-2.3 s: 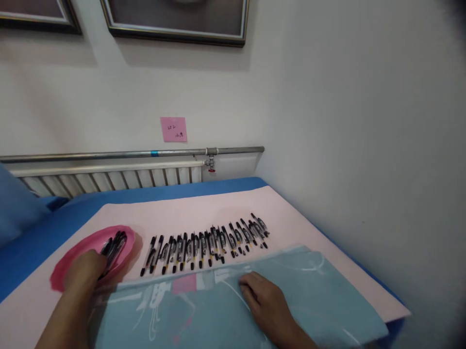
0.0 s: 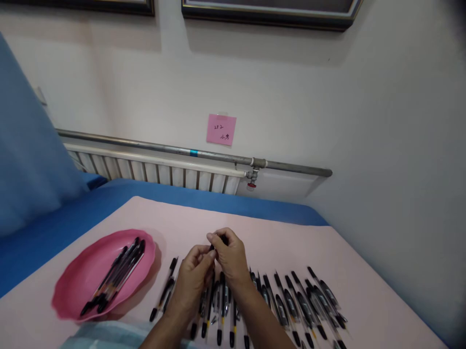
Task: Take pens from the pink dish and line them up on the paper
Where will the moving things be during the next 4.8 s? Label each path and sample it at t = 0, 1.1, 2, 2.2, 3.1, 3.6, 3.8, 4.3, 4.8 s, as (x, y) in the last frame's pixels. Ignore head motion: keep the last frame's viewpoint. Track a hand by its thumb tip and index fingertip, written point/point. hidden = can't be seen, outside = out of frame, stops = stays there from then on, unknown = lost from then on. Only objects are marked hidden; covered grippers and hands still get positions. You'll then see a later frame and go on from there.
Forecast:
clear pen barrel with black grip: (208, 255) (202, 254) (202, 255) (202, 255) (201, 257) (204, 260) (206, 266) (198, 259) (195, 257)
pen cap with black clip: (224, 239) (224, 240) (222, 239) (222, 240) (223, 241) (234, 235) (247, 232) (226, 239) (218, 245)
thin black ink refill: hidden hidden hidden hidden hidden (215, 242) (222, 243) (207, 254) (203, 249)
left hand: (214, 249)/(213, 252) (207, 245)/(205, 258) (208, 246)/(205, 258) (208, 248)/(205, 257) (207, 246)/(204, 258) (214, 251)/(208, 263) (217, 256)/(209, 269) (208, 250)/(203, 259) (205, 251)/(201, 259)

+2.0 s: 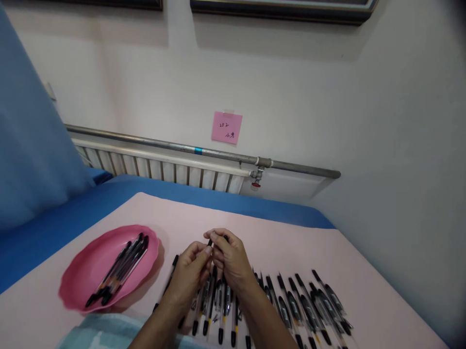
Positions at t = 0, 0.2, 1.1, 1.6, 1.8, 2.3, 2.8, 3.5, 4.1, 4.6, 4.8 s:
clear pen barrel with black grip: (205, 253) (205, 253) (204, 255) (207, 259) (209, 264) (201, 258) (198, 255) (211, 250) (204, 246) stops
pen cap with black clip: (226, 238) (226, 239) (226, 240) (238, 235) (252, 232) (229, 238) (222, 244) (236, 234) (219, 225) (222, 226) (224, 226)
thin black ink refill: hidden hidden hidden (218, 241) (226, 243) (210, 252) (206, 247) (220, 241) (211, 236) (216, 238) (216, 239)
left hand: (212, 245)/(208, 257) (212, 246)/(208, 256) (210, 244)/(207, 256) (217, 250)/(211, 262) (221, 255)/(212, 267) (212, 248)/(206, 258) (208, 249)/(204, 257) (184, 236)/(187, 240) (185, 236)/(187, 243) stops

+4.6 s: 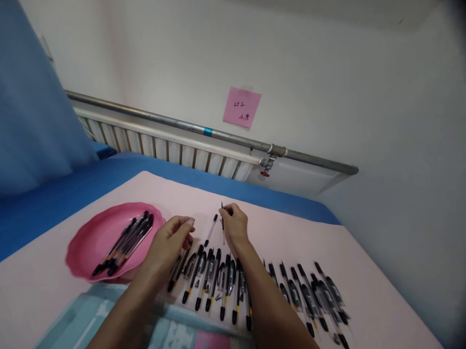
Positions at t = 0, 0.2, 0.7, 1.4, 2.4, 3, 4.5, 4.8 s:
pen cap with black clip: (229, 211) (231, 211) (225, 218) (225, 225) (226, 217) (217, 223) (233, 235) (233, 235)
thin black ink refill: (223, 223) (222, 224) (216, 230) stops
clear pen barrel with black grip: hidden hidden hidden hidden hidden hidden (253, 290) (260, 298)
pen cap with black clip: hidden hidden hidden hidden hidden hidden (263, 266) (270, 276)
left hand: (194, 219)/(196, 225) (194, 221)/(196, 226) (195, 222)/(196, 225) (196, 224)/(197, 226) (196, 226)/(197, 227) (196, 227)/(197, 228) (263, 280)/(258, 279) (275, 297)/(269, 292)
right hand: (221, 208)/(223, 211) (222, 209)/(224, 212) (220, 221)/(219, 223) (218, 229)/(217, 234) (223, 217)/(223, 216) (223, 224)/(219, 222) (278, 272)/(263, 270) (273, 271)/(263, 280)

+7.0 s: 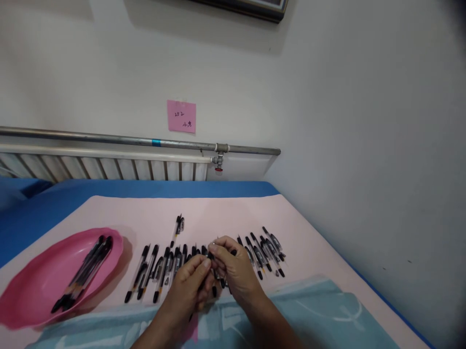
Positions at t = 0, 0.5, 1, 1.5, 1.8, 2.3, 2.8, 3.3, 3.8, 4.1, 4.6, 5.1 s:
clear pen barrel with black grip: (204, 269) (203, 267) (203, 268) (203, 267) (204, 268) (204, 277) (191, 276) (193, 276) (192, 277) (189, 226) (186, 222) (183, 226)
pen cap with black clip: (233, 252) (231, 252) (229, 254) (232, 253) (233, 251) (252, 243) (242, 243) (234, 249) (227, 249) (218, 207) (203, 206) (203, 208)
thin black ink refill: hidden hidden hidden hidden hidden (223, 251) (212, 255) (206, 250) (209, 251) (204, 215) (195, 217) (196, 217)
left hand: (212, 257)/(212, 270) (210, 256)/(209, 269) (210, 256)/(208, 272) (211, 257)/(208, 272) (211, 258)/(209, 272) (218, 263)/(213, 282) (206, 257)/(199, 272) (207, 260)/(202, 269) (204, 259)/(202, 272) (159, 232)/(163, 243) (168, 238)/(170, 242) (167, 237)/(171, 242)
right hand: (211, 244)/(213, 249) (210, 245)/(206, 248) (209, 246)/(211, 250) (210, 245)/(208, 248) (213, 243)/(213, 245) (234, 229)/(235, 232) (226, 234)/(228, 238) (217, 240)/(218, 244) (207, 246)/(216, 249) (203, 207)/(211, 210) (194, 207)/(199, 209) (193, 209)/(197, 211)

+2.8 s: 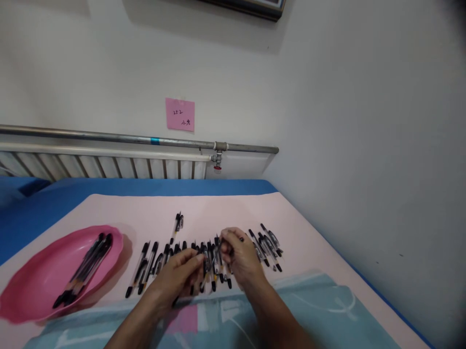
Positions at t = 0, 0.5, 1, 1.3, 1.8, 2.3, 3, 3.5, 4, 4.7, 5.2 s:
clear pen barrel with black grip: (191, 269) (193, 270) (192, 270) (189, 222) (186, 219) (182, 222) (182, 222) (182, 222) (184, 224) stops
pen cap with black clip: (240, 238) (233, 244) (224, 245) (215, 204) (200, 203) (200, 205) (200, 209) (195, 214) (194, 213) (193, 220) (196, 217)
thin black ink refill: (211, 250) (206, 245) (209, 247) (204, 212) (195, 214) (196, 215) (197, 222) (196, 229) (193, 228) (191, 225) (190, 226)
left hand: (206, 252)/(199, 266) (207, 255)/(201, 263) (204, 254)/(202, 266) (160, 228)/(163, 239) (168, 234)/(170, 238) (167, 233)/(171, 238) (167, 236)/(171, 240) (168, 238)/(172, 241) (169, 240)/(173, 244) (170, 241)/(173, 245) (170, 244)/(173, 248)
right hand: (225, 229)/(227, 233) (216, 236)/(218, 239) (207, 241)/(215, 244) (203, 204)/(210, 207) (193, 204)/(198, 206) (192, 206)/(197, 208) (195, 214)/(197, 213) (194, 219)/(194, 218) (192, 218)/(192, 218) (195, 229)/(193, 228) (196, 224)/(194, 223)

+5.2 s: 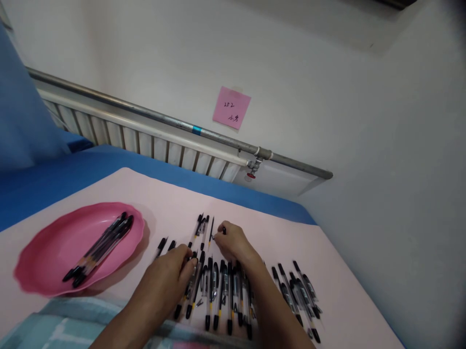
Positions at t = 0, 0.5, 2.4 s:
pen cap with black clip: (224, 230) (218, 229) (231, 272)
left hand: (193, 258)/(194, 262) (192, 257)/(193, 263) outside/(222, 336)
right hand: (220, 235)/(217, 233) (223, 234)/(217, 229) outside

